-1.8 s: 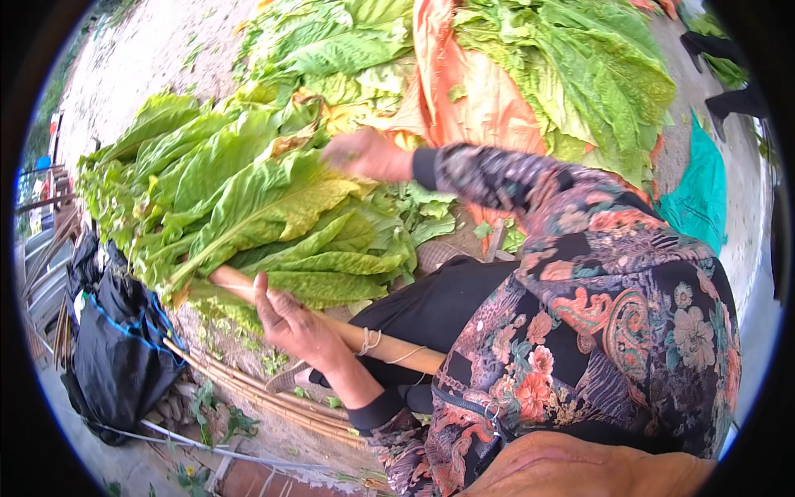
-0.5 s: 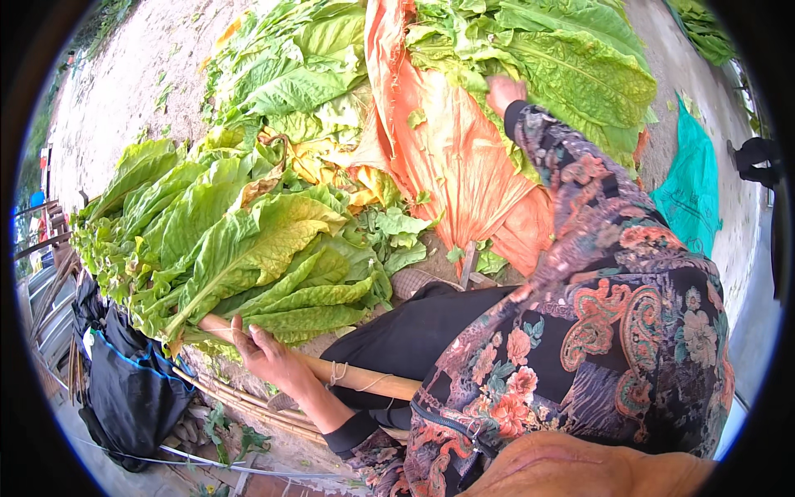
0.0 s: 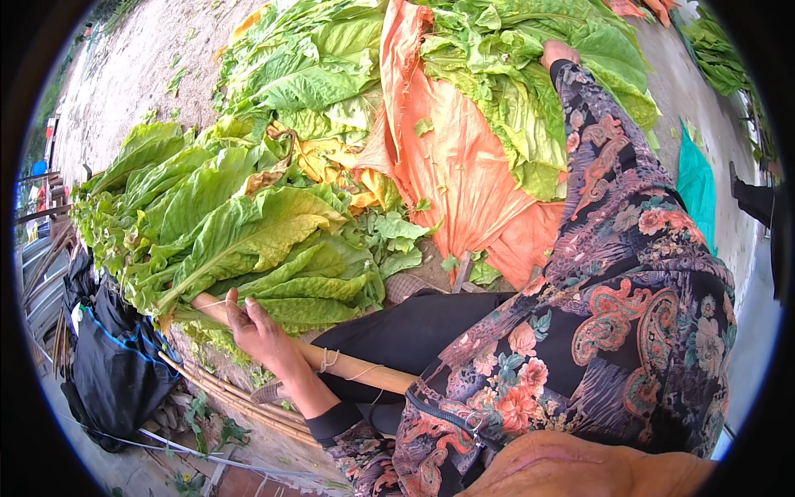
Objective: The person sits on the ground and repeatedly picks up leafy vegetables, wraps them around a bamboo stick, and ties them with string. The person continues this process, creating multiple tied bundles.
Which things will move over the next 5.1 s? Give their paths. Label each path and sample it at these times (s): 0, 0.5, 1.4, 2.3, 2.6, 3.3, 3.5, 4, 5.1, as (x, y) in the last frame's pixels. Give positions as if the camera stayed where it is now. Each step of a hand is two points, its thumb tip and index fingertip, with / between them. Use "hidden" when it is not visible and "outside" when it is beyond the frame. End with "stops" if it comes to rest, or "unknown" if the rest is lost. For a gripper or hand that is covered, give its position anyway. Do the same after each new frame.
thin white string: (215, 303) (215, 303) hidden (250, 309) (250, 309) (273, 319) (276, 314) (289, 297) (271, 293)
bunch of green leaves: (596, 56) (342, 155) (253, 196) (272, 233) stops
mottled yellow-green leaves: hidden hidden hidden (579, 116) (568, 130) (344, 299) (328, 292) (349, 273) (349, 273)
left hand: (249, 301)/(238, 291) (267, 290)/(231, 281) (246, 308)/(246, 309) (281, 306)/(292, 302) (285, 305)/(294, 298) (302, 354)/(303, 349) (235, 330)/(238, 330) (336, 285)/(341, 279) (304, 275)/(311, 269)
right hand: (547, 54)/(547, 48) (306, 195)/(296, 196) (223, 263)/(221, 258) (514, 135)/(507, 125) (492, 142)/(481, 124) (280, 331)/(271, 324) (290, 318)/(279, 312) (382, 177)/(367, 139) (537, 238)/(542, 213)

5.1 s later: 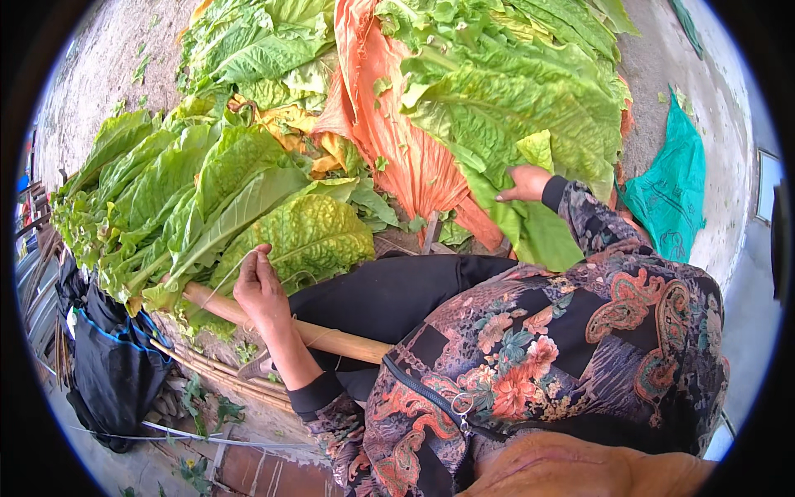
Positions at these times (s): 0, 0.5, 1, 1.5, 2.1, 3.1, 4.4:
thin white string: (230, 273) (224, 279) (222, 280) (220, 288) (223, 280) (219, 320) (387, 322)
bunch of green leaves: (515, 124) (508, 111) (383, 185) (325, 230) (315, 222) (176, 227) (206, 209)
left hand: (259, 252)/(266, 246) (252, 255)/(260, 247) (266, 241)/(263, 231) (268, 267)/(271, 251) (279, 258)/(266, 246) (202, 326)/(210, 324) (270, 275)/(270, 270)
right hand: (503, 201)/(510, 174) (446, 143)/(438, 112) (355, 178)/(336, 170) (323, 237)/(307, 229) (288, 191)/(288, 189) (218, 271)/(197, 282) (224, 253)/(213, 244)

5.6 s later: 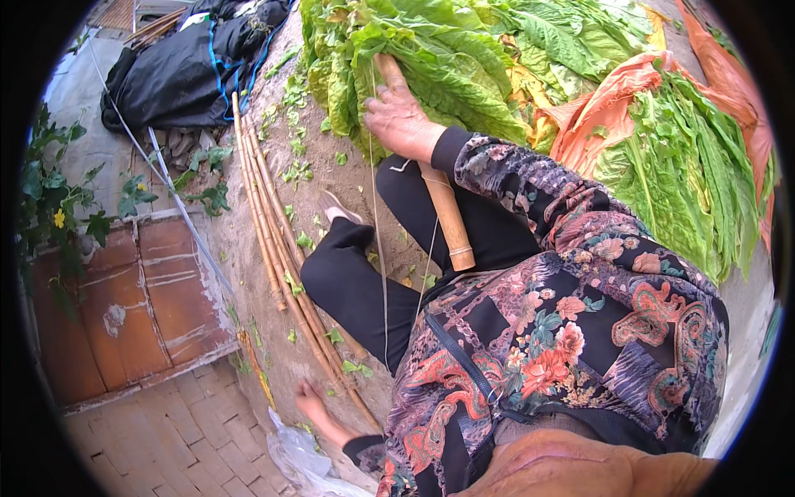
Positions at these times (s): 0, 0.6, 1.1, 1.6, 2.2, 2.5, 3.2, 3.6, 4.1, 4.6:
thick bamboo stick: (429, 168) (413, 186) stops
thin white string: (378, 236) (357, 90) (363, 101) (376, 82) (377, 100) (376, 143) (394, 90) (399, 181) (395, 189) (371, 91)
bunch of green leaves: hidden (652, 228) (655, 243) (529, 181) (493, 180) (441, 146) (506, 141) (492, 156) stops
bunch of green leaves: hidden hidden hidden hidden hidden hidden (678, 226) (686, 251) (667, 256) (652, 232)
left hand: (303, 381)/(305, 377) (368, 111)/(372, 99) (376, 117)/(378, 103) (420, 115)/(404, 91) (413, 153)/(405, 121) (377, 176)/(379, 178) (389, 83)/(397, 91) (401, 90)/(399, 86) (396, 96)/(392, 93) (410, 99)/(400, 94)
right hand: (380, 122)/(378, 119) (584, 153)/(584, 143) (628, 200)/(639, 192) (520, 157)/(515, 134) (477, 178)/(471, 156) (412, 139)/(409, 131) (376, 91)/(364, 92) (657, 190)/(657, 189) (628, 200)/(628, 195) (596, 178)/(598, 170)

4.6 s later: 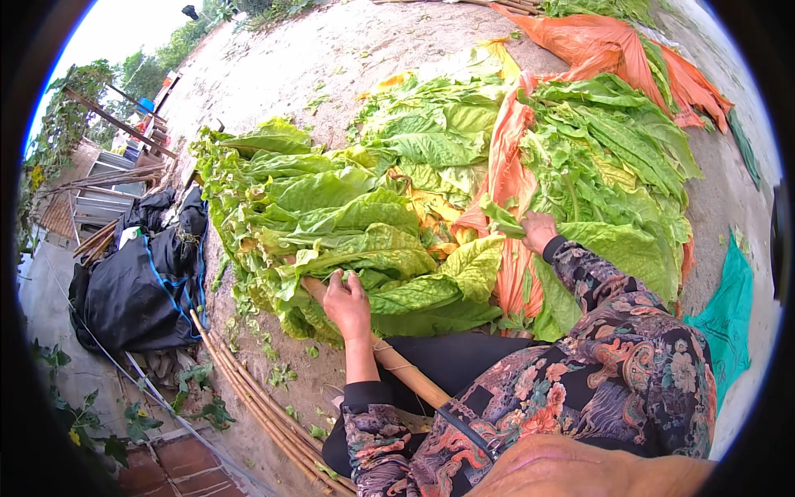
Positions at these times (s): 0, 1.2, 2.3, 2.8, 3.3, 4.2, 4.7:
thin white string: (317, 280) (379, 343) (344, 297) (345, 301) (349, 287) (414, 394) (404, 396)
bunch of green leaves: (590, 246) (409, 226) (409, 252) stops
bunch of pale green leaves: hidden (623, 248) (626, 226) (625, 219) (575, 215) (366, 362) (388, 338)
left hand: (350, 274)/(340, 272) (316, 307)/(315, 307) (369, 303)/(373, 307) (371, 305)/(374, 307) (379, 294)/(379, 289) (370, 298)/(355, 285) (370, 322)/(359, 312)
right hand: (527, 236)/(525, 228) (346, 275)/(334, 261) (582, 191)/(581, 184) (577, 198)/(581, 184) (509, 184)/(509, 177) (389, 289)/(376, 284) (417, 317)/(399, 307)

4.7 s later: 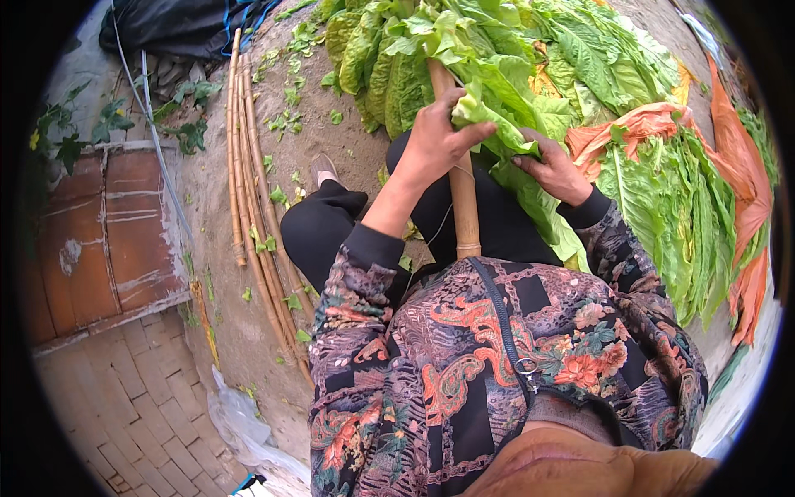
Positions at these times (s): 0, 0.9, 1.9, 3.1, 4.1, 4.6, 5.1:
thin white string: (441, 224) (438, 275) (485, 65) (508, 54) (465, 260) (368, 280) (471, 72)
bunch of pale green leaves: (509, 149) (507, 158) (535, 173) stops
bunch of green leaves: hidden hidden (658, 258) (614, 197) (620, 86) (586, 141) (539, 113)
left hand: (486, 118)/(476, 100) (403, 88)/(405, 89) (511, 100)/(511, 97) (567, 115)/(546, 95) (525, 55)/(523, 56) (379, 65)/(388, 68) (477, 95)/(472, 77)
right hand: (515, 160)/(506, 135) (477, 139)/(459, 125) (624, 197)/(638, 188) (591, 178)/(603, 160) (496, 50)/(489, 43) (474, 94)/(493, 75) (588, 220)/(591, 217)

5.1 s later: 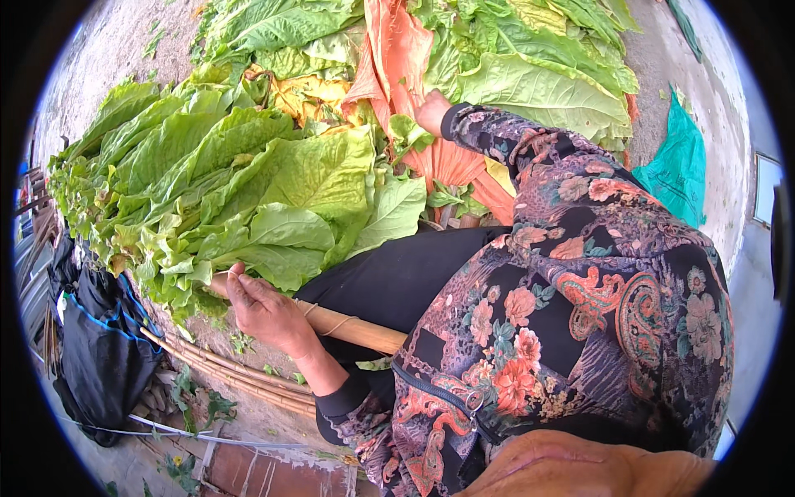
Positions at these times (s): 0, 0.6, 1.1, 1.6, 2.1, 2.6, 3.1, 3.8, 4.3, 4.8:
thin white string: (224, 272) (225, 271) (219, 273) (377, 389) (237, 281) (234, 293) (233, 290) (233, 290) (235, 290) (331, 360)
bunch of green leaves: (547, 97) (526, 76) (406, 147) (314, 244) (339, 226) (339, 226) (339, 226) (339, 226) (339, 226) hidden
bunch of green leaves: hidden hidden hidden hidden (534, 62) (523, 95) (493, 82) (478, 120) (472, 123) (291, 306)
left hand: (242, 278)/(229, 267) (236, 275)/(232, 264) (244, 275)/(242, 265) (248, 325)/(250, 316) (259, 273)/(259, 267) (251, 288)/(251, 283) (254, 283)/(253, 279) (260, 279)/(250, 275) (276, 278)/(254, 277) (251, 282)/(232, 274)
right hand: (430, 123)/(429, 119) (501, 29)/(501, 28) (355, 154)/(356, 144) (260, 279)/(261, 280) (376, 74)/(377, 68) (510, 39)/(520, 30) (466, 51)/(458, 34) (452, 33)/(451, 24) (448, 55)/(445, 39) (309, 283)/(265, 257)

